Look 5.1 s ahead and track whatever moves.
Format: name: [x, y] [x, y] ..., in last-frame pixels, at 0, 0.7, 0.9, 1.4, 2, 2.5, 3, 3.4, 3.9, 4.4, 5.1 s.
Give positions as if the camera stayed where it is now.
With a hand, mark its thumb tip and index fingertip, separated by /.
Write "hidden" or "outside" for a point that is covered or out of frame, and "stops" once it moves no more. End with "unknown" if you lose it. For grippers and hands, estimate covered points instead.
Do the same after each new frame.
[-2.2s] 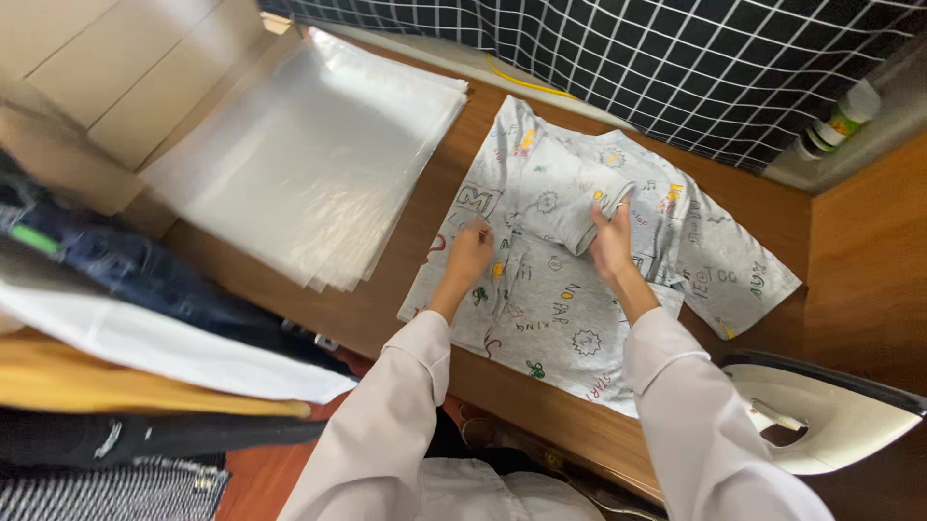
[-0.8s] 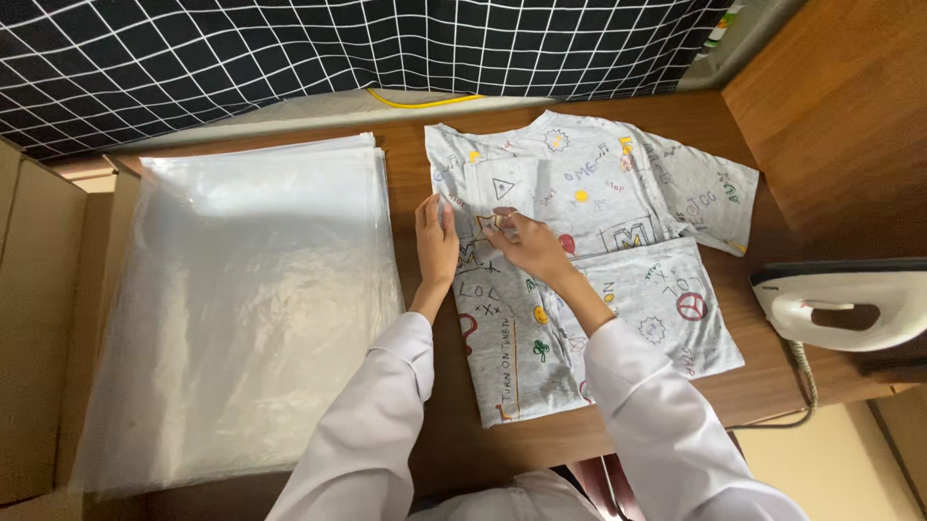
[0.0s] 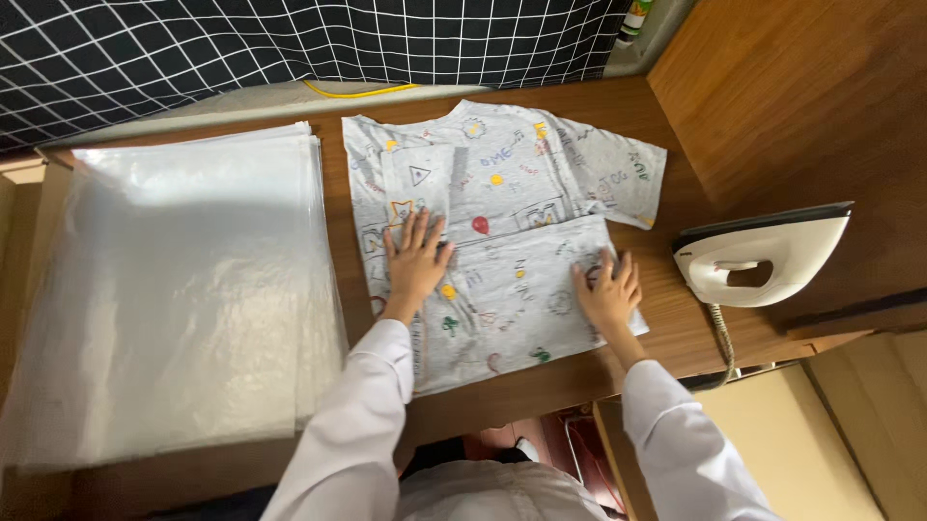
grey doodle-print T-shirt: [490, 239] [474, 240] [459, 233] [445, 233] [425, 250] [442, 242] [439, 250] [445, 251] [439, 247] [439, 243] [434, 252]
left hand: [451, 246]/[443, 221] [596, 250]/[556, 258] [561, 271]/[544, 256] [543, 262]/[536, 248] [463, 283]/[452, 281] [386, 233]/[371, 228] [351, 210]/[340, 214] [337, 216]/[327, 215] [408, 159]/[422, 157] [453, 252]/[451, 240] [390, 356]/[372, 331]
right hand: [576, 272]/[604, 253] [559, 302]/[549, 284] [582, 262]/[578, 258] [600, 165]/[620, 172] [500, 111]/[487, 120] [422, 140]/[414, 141] [412, 177]/[409, 169] [456, 172]/[463, 151] [484, 177]/[483, 165] [480, 251]/[476, 231] [517, 332]/[518, 293]

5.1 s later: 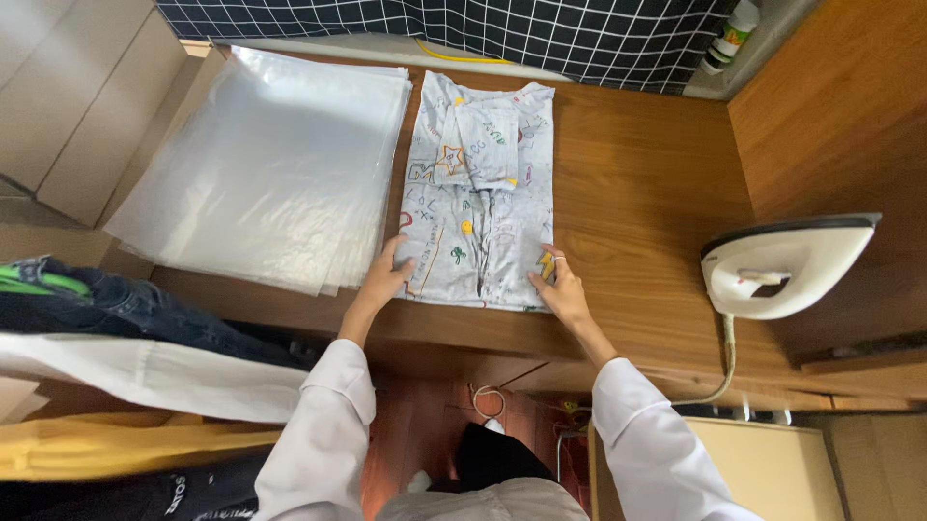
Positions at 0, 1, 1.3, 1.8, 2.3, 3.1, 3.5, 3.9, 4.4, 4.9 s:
grey doodle-print T-shirt: [481, 195] [486, 196] [490, 180] [491, 168] [492, 172] [491, 160] [490, 162] [495, 170] [532, 172] [617, 169]
clear plastic zip bag: [278, 171] [278, 171] [278, 171] [278, 171] [278, 171] [278, 171] [278, 171] [287, 169] [331, 149] [377, 139]
left hand: [415, 259]/[408, 237] [407, 197]/[411, 200] [421, 123]/[426, 127] [421, 81]/[426, 93] [426, 121]/[423, 120] [394, 149]/[388, 129] [361, 171]/[342, 156] [345, 167]/[347, 164] [408, 144]/[410, 147] [437, 168]/[429, 174]
right hand: [531, 275]/[543, 245] [577, 216]/[566, 207] [581, 150]/[572, 151] [575, 106]/[564, 122] [558, 134]/[566, 138] [554, 175]/[565, 156] [441, 180]/[448, 157] [445, 185]/[455, 161] [483, 185]/[494, 165] [569, 181]/[578, 161]

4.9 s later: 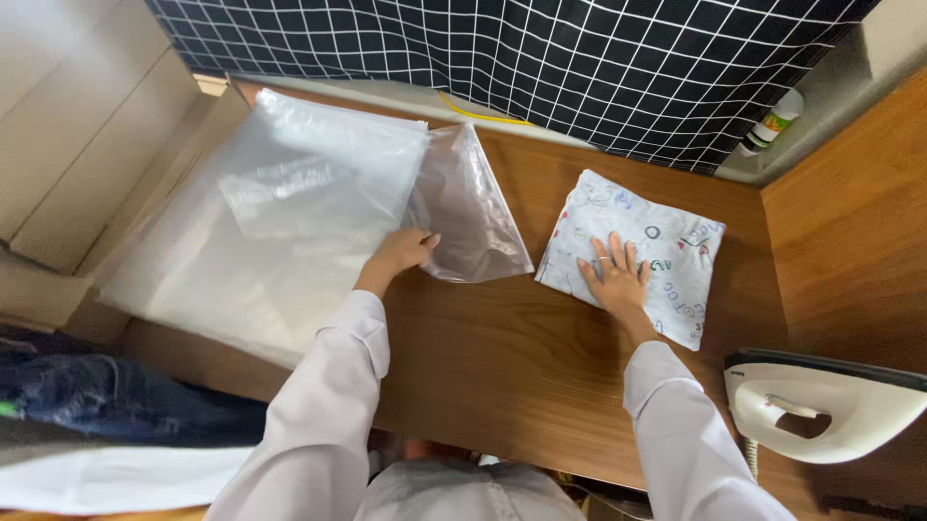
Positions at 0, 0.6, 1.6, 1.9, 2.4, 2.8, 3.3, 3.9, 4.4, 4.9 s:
clear plastic zip bag: [380, 203] [396, 205] [382, 201] [373, 206] [379, 232] [362, 236] [357, 257] [365, 234] [362, 238] [369, 216]
left hand: [441, 238]/[432, 239] [500, 276]/[499, 244] [500, 257]/[490, 262] [470, 223]/[496, 192] [446, 174]/[445, 167] [445, 167]/[445, 167] [449, 177]/[449, 184] [365, 135]/[373, 136] [375, 143]/[378, 142] [471, 219]/[461, 223]
right hand: [582, 264]/[594, 241] [585, 251]/[601, 232] [490, 221]/[493, 224] [475, 239]/[481, 227] [483, 243]/[494, 236] [453, 201]/[467, 203] [445, 181]/[454, 191] [480, 244]/[489, 253] [482, 259]/[494, 247] [468, 258]/[482, 264]

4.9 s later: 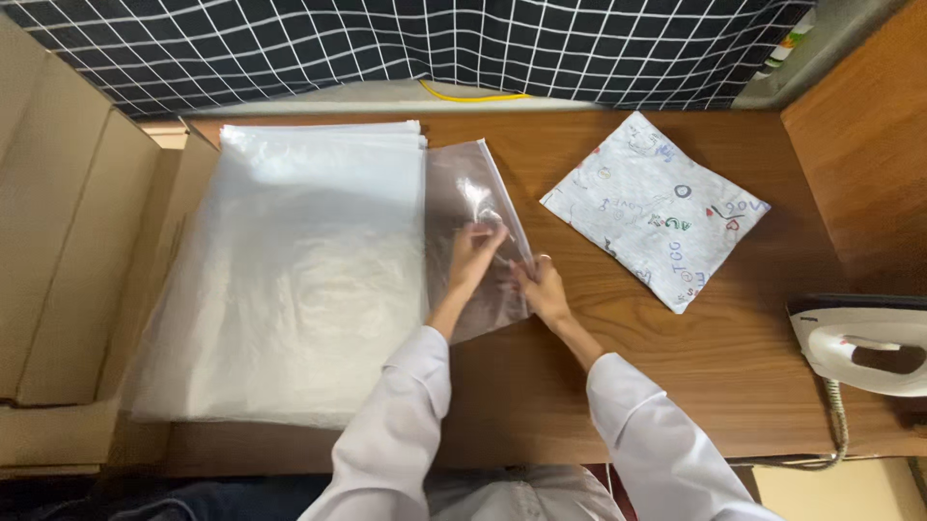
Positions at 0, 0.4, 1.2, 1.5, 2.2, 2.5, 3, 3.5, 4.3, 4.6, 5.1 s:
grey doodle-print T-shirt: [656, 208] [656, 208] [656, 208] [656, 208] [656, 208] [656, 208] [653, 215] [633, 212] [630, 207] [621, 190] [619, 187]
clear plastic zip bag: [398, 249] [398, 249] [415, 284] [418, 274] [404, 265] [402, 244] [398, 219] [401, 218] [396, 220] [410, 216] [392, 219]
left hand: [505, 224]/[489, 226] [525, 257]/[511, 266] [536, 274]/[536, 271] [533, 274]/[536, 301] [520, 268]/[518, 263] [520, 276]/[507, 278] [518, 254]/[512, 237] [522, 251]/[518, 249] [520, 244]/[518, 224] [540, 254]/[538, 236] [513, 243]/[513, 208]
right hand: [510, 265]/[522, 265] [520, 283]/[515, 278] [541, 281]/[535, 263] [540, 277]/[542, 265] [530, 279]/[536, 259] [584, 269]/[585, 255] [618, 277]/[635, 246] [583, 263]/[601, 238] [594, 267]/[606, 235] [568, 250]/[596, 216] [597, 254]/[606, 220]

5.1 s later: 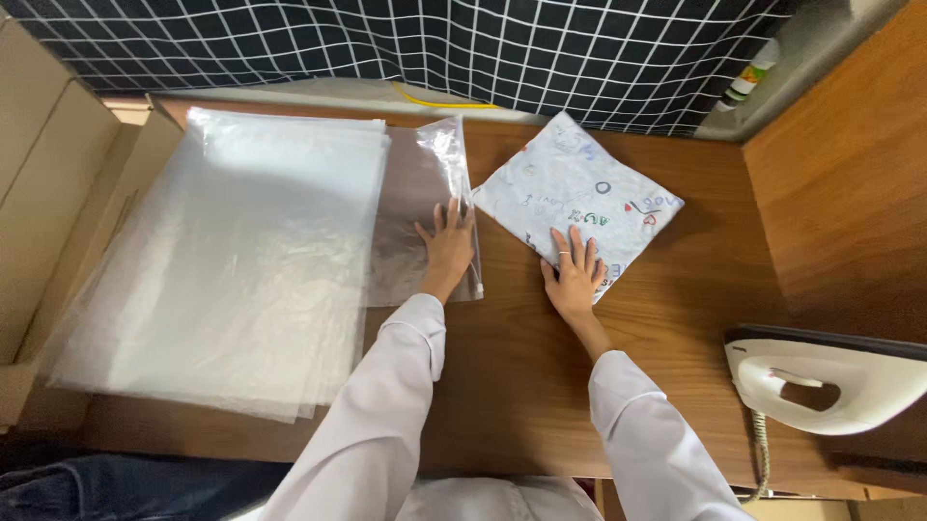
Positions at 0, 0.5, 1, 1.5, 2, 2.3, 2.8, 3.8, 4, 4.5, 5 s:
grey doodle-print T-shirt: [578, 203] [586, 204] [572, 195] [566, 198] [548, 201] [547, 204] [540, 207] [521, 222] [515, 235] [491, 324] [456, 379]
clear plastic zip bag: [348, 213] [354, 214] [363, 220] [364, 222] [364, 223] [363, 226] [362, 226] [381, 233] [373, 228] [417, 222] [414, 237]
left hand: [467, 247]/[470, 213] [477, 253]/[483, 222] [491, 254]/[491, 239] [517, 279]/[499, 278] [504, 304]/[500, 284] [503, 310]/[503, 288] [510, 304]/[501, 289] [531, 234]/[520, 204] [529, 247]/[520, 218] [519, 303]/[516, 297] [513, 378]/[519, 366]
right hand: [544, 265]/[555, 232] [562, 270]/[568, 238] [537, 244]/[551, 212] [577, 263]/[589, 268] [507, 255]/[520, 261] [506, 259]/[508, 264] [527, 263]/[536, 270] [603, 275]/[619, 272] [605, 265]/[610, 259] [557, 301]/[562, 290] [560, 340]/[565, 340]

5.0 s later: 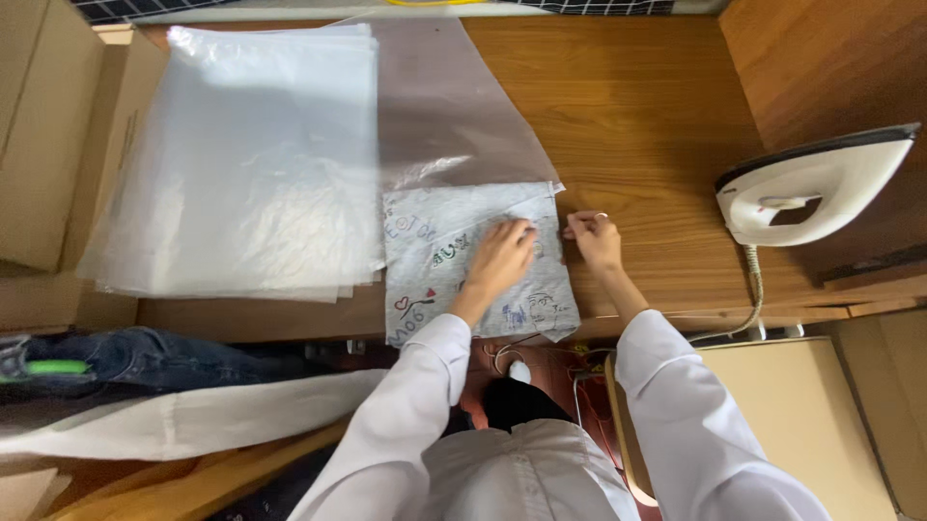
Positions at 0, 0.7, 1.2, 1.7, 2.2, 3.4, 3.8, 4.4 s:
grey doodle-print T-shirt: [475, 262] [467, 238] [449, 196] [459, 198] [463, 186] [460, 190] [443, 164] [447, 133]
clear plastic zip bag: [420, 123] [428, 117] [443, 108] [448, 108] [427, 108] [424, 103] [442, 101] [446, 97]
left hand: [529, 248]/[533, 235] [522, 198]/[518, 173] [474, 134]/[459, 121] [432, 203]/[432, 210] [363, 217]/[365, 215] [508, 188]/[499, 164] [490, 151]/[480, 135] [503, 164]/[493, 137]
right hand: [566, 217]/[570, 219] [555, 180]/[554, 185] [556, 184]/[558, 189] [495, 200]/[490, 200] [420, 201]/[402, 180] [538, 175]/[543, 183] [550, 174]/[553, 186] [538, 158]/[549, 162]

